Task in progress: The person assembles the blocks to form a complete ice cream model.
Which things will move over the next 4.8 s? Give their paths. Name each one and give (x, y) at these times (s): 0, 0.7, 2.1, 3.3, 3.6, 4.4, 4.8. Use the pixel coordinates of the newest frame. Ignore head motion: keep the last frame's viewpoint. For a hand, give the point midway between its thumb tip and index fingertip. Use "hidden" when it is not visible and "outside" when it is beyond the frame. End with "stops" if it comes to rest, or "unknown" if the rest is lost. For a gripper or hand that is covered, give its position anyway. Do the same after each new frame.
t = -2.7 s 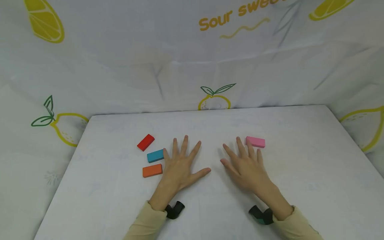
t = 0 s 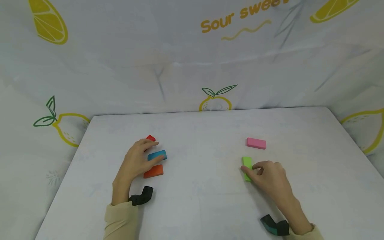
light green block: (248, 168) (242, 169) (225, 178) (218, 180) (215, 182) (211, 184) (210, 185)
blue block: (157, 155) (158, 156) (183, 152) (199, 156) (200, 157) (206, 161) (207, 163)
left hand: (164, 152) (160, 157) (187, 153) (202, 157) (201, 159) (205, 163) (207, 165)
right hand: (252, 171) (247, 171) (228, 180) (222, 182) (219, 184) (215, 186) (214, 187)

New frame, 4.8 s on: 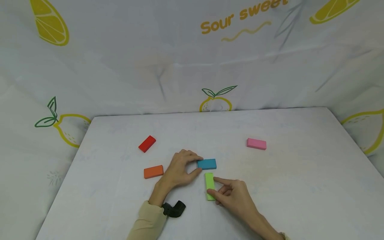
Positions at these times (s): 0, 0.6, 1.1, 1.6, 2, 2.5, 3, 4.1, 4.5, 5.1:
right hand: (214, 187) (214, 187) (214, 187) (214, 186) (214, 185) (225, 172) (258, 144) (270, 132) (270, 138) (266, 145)

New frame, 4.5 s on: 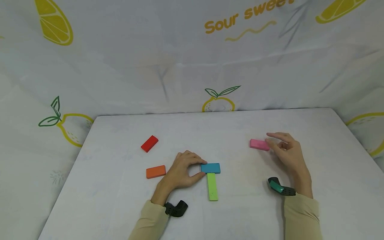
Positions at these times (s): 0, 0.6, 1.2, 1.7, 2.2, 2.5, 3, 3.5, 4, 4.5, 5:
pink block: (260, 145) (260, 145) (259, 144) (258, 147) (251, 147) (246, 147) (237, 151) (230, 154) (227, 157) (223, 158) (221, 160)
right hand: (273, 139) (270, 146) (269, 147) (266, 149) (259, 150) (254, 150) (245, 152) (238, 157) (234, 160) (231, 162) (228, 163)

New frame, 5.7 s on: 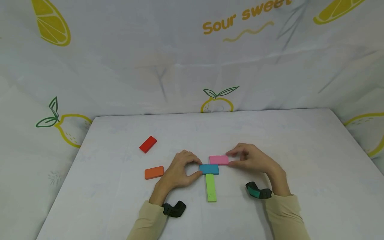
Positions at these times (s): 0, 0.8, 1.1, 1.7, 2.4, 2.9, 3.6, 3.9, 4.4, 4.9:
pink block: (219, 160) (213, 160) (210, 160) stops
left hand: (206, 170) (206, 170) (206, 170) (204, 162) (205, 161) (205, 161) (193, 161) (164, 164) (151, 172) (154, 176)
right hand: (233, 162) (227, 163) (224, 163) stops

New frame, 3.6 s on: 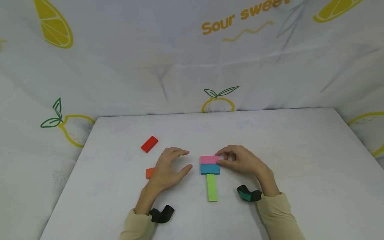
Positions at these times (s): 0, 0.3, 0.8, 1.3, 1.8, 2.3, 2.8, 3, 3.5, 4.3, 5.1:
orange block: (150, 173) (150, 173) (150, 173) (150, 173) (156, 172) (158, 167) (172, 158) (176, 156) (184, 153) (190, 153) (191, 152)
left hand: (193, 161) (165, 164) (153, 172) (155, 175) (156, 175) (158, 171) (171, 162) (176, 160) (184, 157) (190, 155) (189, 152)

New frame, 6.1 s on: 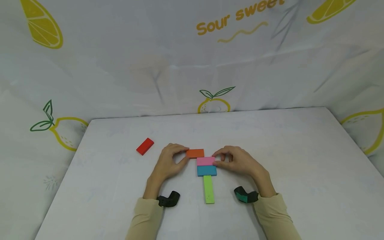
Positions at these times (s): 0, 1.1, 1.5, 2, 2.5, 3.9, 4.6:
orange block: (195, 153) (198, 153) (200, 153) (202, 153) (203, 153) stops
left hand: (193, 154) (194, 154) (196, 154) (198, 154) (200, 154) stops
right hand: (219, 163) (219, 162) (219, 162) (219, 163) (219, 163) (219, 163) (216, 154)

